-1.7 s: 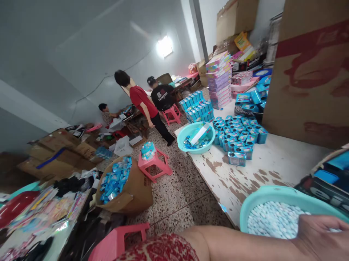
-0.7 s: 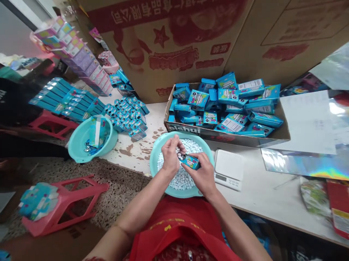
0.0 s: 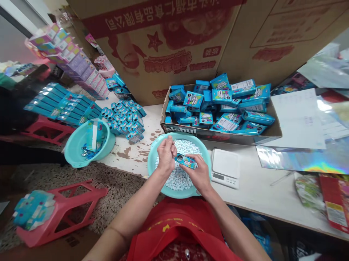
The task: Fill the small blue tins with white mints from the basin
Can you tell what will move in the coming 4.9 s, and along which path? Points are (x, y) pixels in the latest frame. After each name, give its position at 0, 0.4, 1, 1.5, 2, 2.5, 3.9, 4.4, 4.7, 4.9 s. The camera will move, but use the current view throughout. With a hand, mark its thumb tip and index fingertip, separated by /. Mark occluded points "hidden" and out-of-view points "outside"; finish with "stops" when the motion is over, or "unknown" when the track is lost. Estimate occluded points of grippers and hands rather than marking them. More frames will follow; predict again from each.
small blue tin: (185, 161) (238, 167) (234, 164) stops
small blue tin: hidden hidden (182, 109) (206, 187) (200, 193) (197, 181) hidden (187, 164) (184, 159) (185, 160)
left hand: (170, 134)/(172, 143) (178, 142)/(179, 138) (178, 112)/(179, 108) (191, 153)/(189, 147) (186, 163)/(184, 165) (171, 150)/(173, 153) (170, 146)/(170, 151) (172, 140)/(171, 145) (170, 138)/(172, 145) (170, 137)/(171, 143)
right hand: (181, 162)/(185, 156) (233, 165)/(241, 163) (239, 170)/(252, 163) (201, 190)/(199, 174) (197, 197)/(195, 180) (193, 179)/(199, 172) unknown

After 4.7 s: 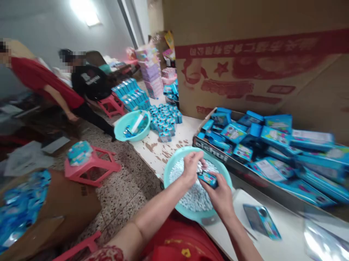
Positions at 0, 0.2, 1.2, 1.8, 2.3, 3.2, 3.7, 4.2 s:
small blue tin: (208, 179) (208, 181) (217, 185) (225, 190) (211, 187) (209, 183) stops
left hand: (204, 153)/(202, 160) (204, 152)/(202, 158) (193, 173)/(193, 169) (201, 166)/(201, 171) (205, 158)/(202, 161) (205, 158)/(200, 157) (205, 152)/(202, 157) (195, 172)/(196, 170)
right hand: (203, 180)/(207, 175) (203, 178)/(207, 174) (214, 189)/(220, 182) (220, 192)/(226, 186) (207, 186)/(211, 180) (204, 182)/(208, 177) (206, 183)/(210, 178) (207, 184)/(212, 178)

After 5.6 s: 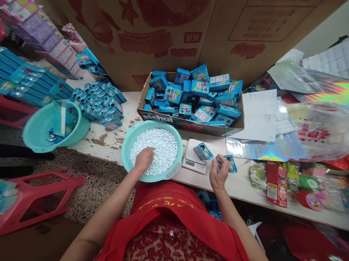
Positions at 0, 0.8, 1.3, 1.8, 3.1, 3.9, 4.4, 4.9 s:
small blue tin: (203, 152) (128, 136) (110, 130) stops
small blue tin: (228, 164) (228, 164) (224, 159) (200, 149) (173, 148) (166, 149) (191, 151) (201, 149)
left hand: (152, 153)/(155, 150) (130, 137)/(124, 129) (110, 131)/(103, 126) (162, 155)/(161, 149) (144, 123)/(150, 136) (157, 131)/(156, 138) (153, 143)/(153, 137) (177, 90)/(170, 86)
right hand: (213, 160)/(217, 155) (201, 152)/(221, 140) (221, 158)/(228, 161) (205, 154)/(215, 147) (169, 151)/(172, 144) (164, 152)/(166, 145) (186, 151)/(189, 145) (200, 151)/(208, 144)

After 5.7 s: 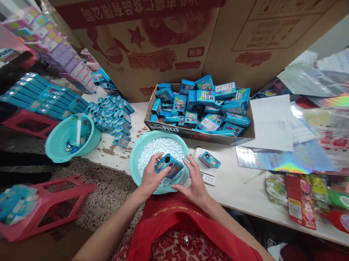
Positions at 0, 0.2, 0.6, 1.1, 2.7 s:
small blue tin: (168, 166) (175, 170) (171, 179) (183, 164) (162, 165)
left hand: (169, 167)/(164, 155) (175, 171)/(171, 159) (159, 154)/(152, 151) (164, 153)/(162, 157) (149, 141)/(150, 147)
right hand: (171, 184)/(182, 159) (168, 179)/(180, 157) (168, 188)/(168, 172) (178, 168)/(183, 162) (157, 167)/(161, 160)

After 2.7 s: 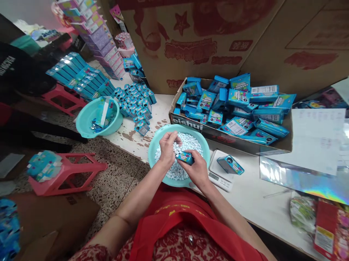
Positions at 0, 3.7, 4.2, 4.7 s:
small blue tin: (184, 157) hidden hidden (199, 163)
left hand: (177, 131)/(176, 138) (186, 159)/(183, 155) (171, 147)/(173, 148) (170, 143)/(172, 147)

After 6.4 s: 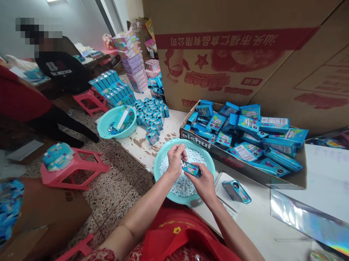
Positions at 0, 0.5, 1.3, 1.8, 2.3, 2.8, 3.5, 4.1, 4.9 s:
small blue tin: (236, 191) (236, 191) (236, 191) (236, 191) (245, 189) (193, 175) (191, 172) (238, 190) (237, 188)
small blue tin: (191, 169) (192, 169) (287, 224) (273, 221) stops
left hand: (185, 144)/(184, 150) (186, 143)/(187, 148) (195, 178)/(193, 170) (190, 165)/(187, 168) (184, 155)/(184, 161) (183, 145)/(184, 155) (185, 144)/(182, 153) (183, 167)/(183, 164) (190, 168)/(191, 168)
right hand: (187, 169)/(190, 164) (186, 171)/(190, 165) (285, 223)/(301, 230) (261, 213)/(285, 219) (240, 188)/(250, 189) (192, 177)/(195, 172) (190, 176)/(193, 169) (238, 190)/(243, 188) (236, 226)/(239, 222)

